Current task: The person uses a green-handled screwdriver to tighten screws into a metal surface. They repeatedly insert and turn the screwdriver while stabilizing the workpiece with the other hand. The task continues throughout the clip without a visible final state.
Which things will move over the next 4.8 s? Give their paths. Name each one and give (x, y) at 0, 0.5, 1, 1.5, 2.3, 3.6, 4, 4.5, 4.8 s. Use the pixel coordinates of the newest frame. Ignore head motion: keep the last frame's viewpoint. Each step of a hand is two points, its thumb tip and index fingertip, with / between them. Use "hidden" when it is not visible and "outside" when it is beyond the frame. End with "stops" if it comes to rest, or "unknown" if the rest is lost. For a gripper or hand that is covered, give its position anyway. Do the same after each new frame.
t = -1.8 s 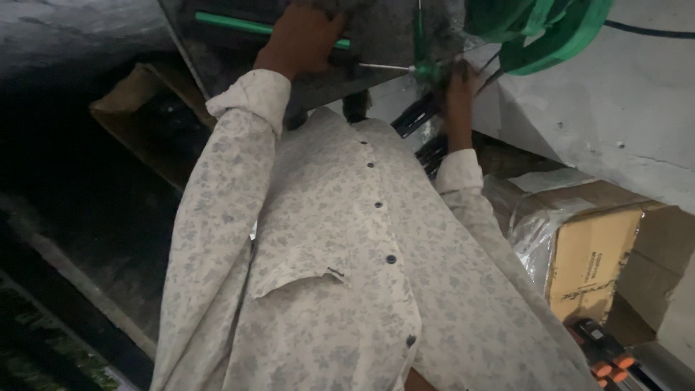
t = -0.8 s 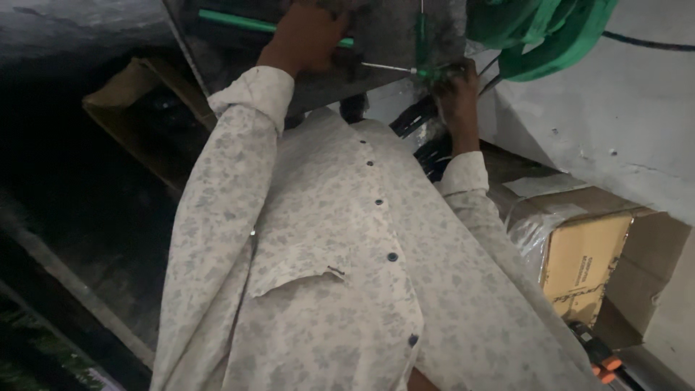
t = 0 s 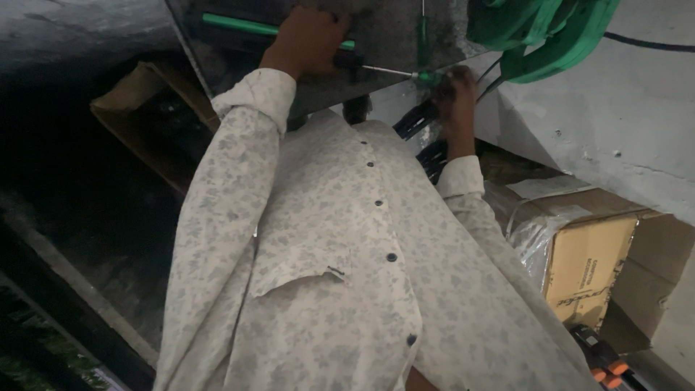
black toner cartridge with green drum: (281, 22) (281, 22) (280, 25) (288, 59) (296, 58) (299, 59) (296, 62) (292, 64) (289, 65)
short green-handled screwdriver: (422, 76) (421, 78) (440, 66) outside outside outside (420, 25) stops
left hand: (336, 62)/(346, 17) (332, 59)/(346, 14) (333, 57)/(346, 17) (346, 76)/(356, 51) (358, 71)/(370, 48) (358, 75)/(369, 50) (353, 80)/(365, 57) (350, 76)/(360, 55) (343, 78)/(351, 56)
right hand: (450, 71)/(450, 65) (449, 73)/(448, 68) (472, 72)/(466, 63) outside outside outside (448, 35)/(459, 17) (380, 106)/(388, 56) (370, 99)/(369, 58)

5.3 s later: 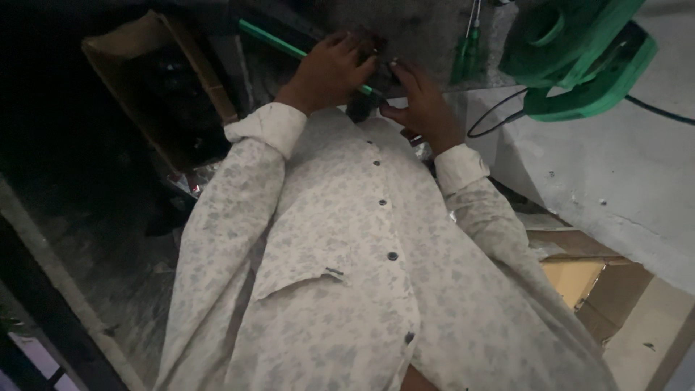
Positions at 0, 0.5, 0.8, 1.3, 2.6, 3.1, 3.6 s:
black toner cartridge with green drum: (313, 45) (315, 36) (333, 26) (350, 33) (336, 39) (338, 37) (341, 35)
long green-handled screwdriver: (476, 32) (476, 32) (476, 32) (476, 32) (478, 49) (500, 72) (484, 130)
left hand: (361, 75)/(374, 54) (358, 81)/(376, 44) (362, 67)/(380, 36) (369, 64)/(385, 35) (358, 57)/(382, 40) (358, 70)/(387, 37) (367, 53)/(389, 36)
right hand: (382, 110)/(393, 64) (382, 102)/(391, 61) (383, 95)/(394, 48) (386, 71)/(395, 57) (453, 62)/(477, 49) (485, 74)/(503, 65) (505, 149)/(519, 144)

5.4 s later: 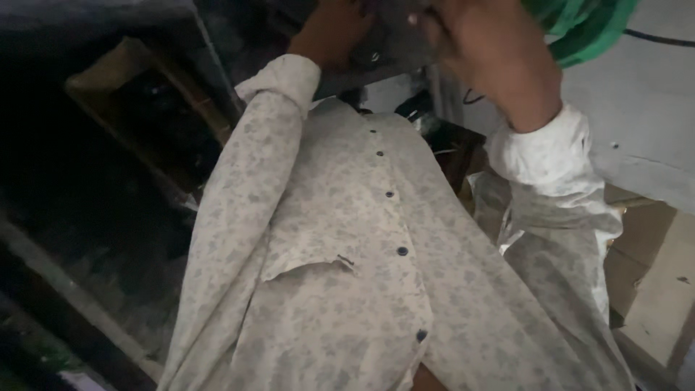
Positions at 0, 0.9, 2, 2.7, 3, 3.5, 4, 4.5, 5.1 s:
long green-handled screwdriver: hidden hidden (499, 28) (498, 20) (480, 15) (472, 12) (499, 32) (495, 40) (495, 41)

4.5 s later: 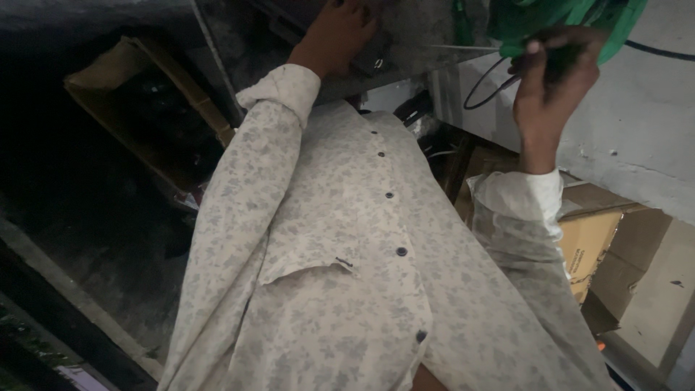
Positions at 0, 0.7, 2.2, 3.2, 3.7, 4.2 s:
left hand: (345, 60)/(371, 19) (346, 60)/(373, 20) (349, 54)/(370, 21) (354, 46)/(370, 19) (349, 54)/(371, 18) (344, 51)/(372, 18)
right hand: (535, 38)/(552, 43) (532, 40)/(548, 47) (435, 20)/(432, 3) (446, 18)/outside unknown

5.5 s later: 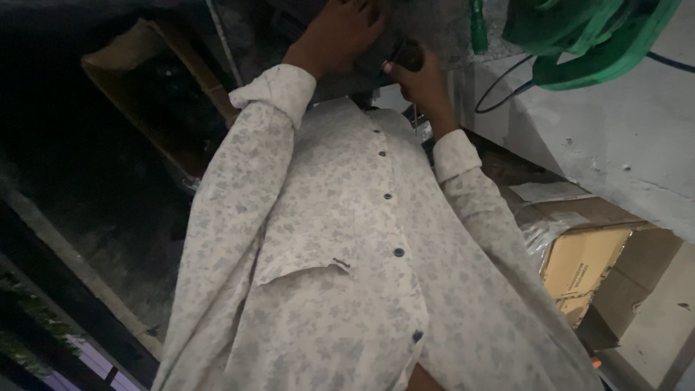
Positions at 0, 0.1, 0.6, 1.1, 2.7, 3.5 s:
black cartridge end cap: (407, 54) (407, 56) (421, 59) (396, 69) hidden hidden
left hand: (353, 52)/(378, 20) (353, 53)/(379, 21) (357, 44)/(379, 14) (349, 57)/(375, 28) (380, 102)/(376, 84) (286, 153)/(277, 149)
right hand: (385, 68)/(397, 56) (386, 69)/(398, 56) (411, 68)/(419, 63) (435, 60)/(439, 53) (425, 113)/(418, 91) (299, 100)/(293, 85)

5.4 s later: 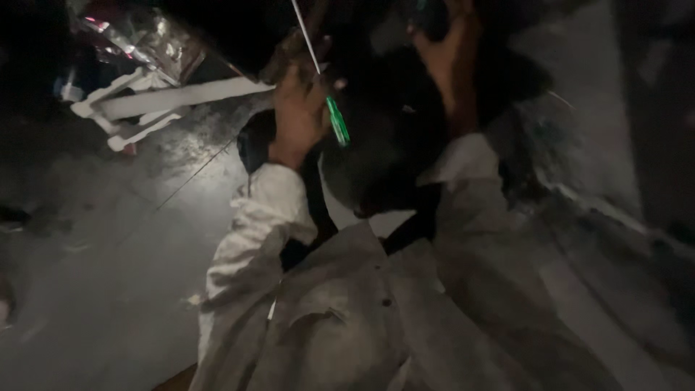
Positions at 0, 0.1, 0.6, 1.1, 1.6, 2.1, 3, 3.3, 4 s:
black toner cartridge with green drum: hidden hidden hidden outside outside (643, 203) (616, 142) (608, 125) (583, 194)
long green-handled screwdriver: (324, 85) (316, 87) (280, 129) (409, 217) (681, 347) (694, 328) outside outside outside
small dark rounded container: hidden (433, 44) (440, 309) outside outside outside hidden hidden hidden
left hand: (333, 85)/(337, 69) (325, 88)/(330, 69) (284, 177)/(307, 153) (391, 251)/(445, 240) (661, 361)/outside (658, 340)/outside unknown

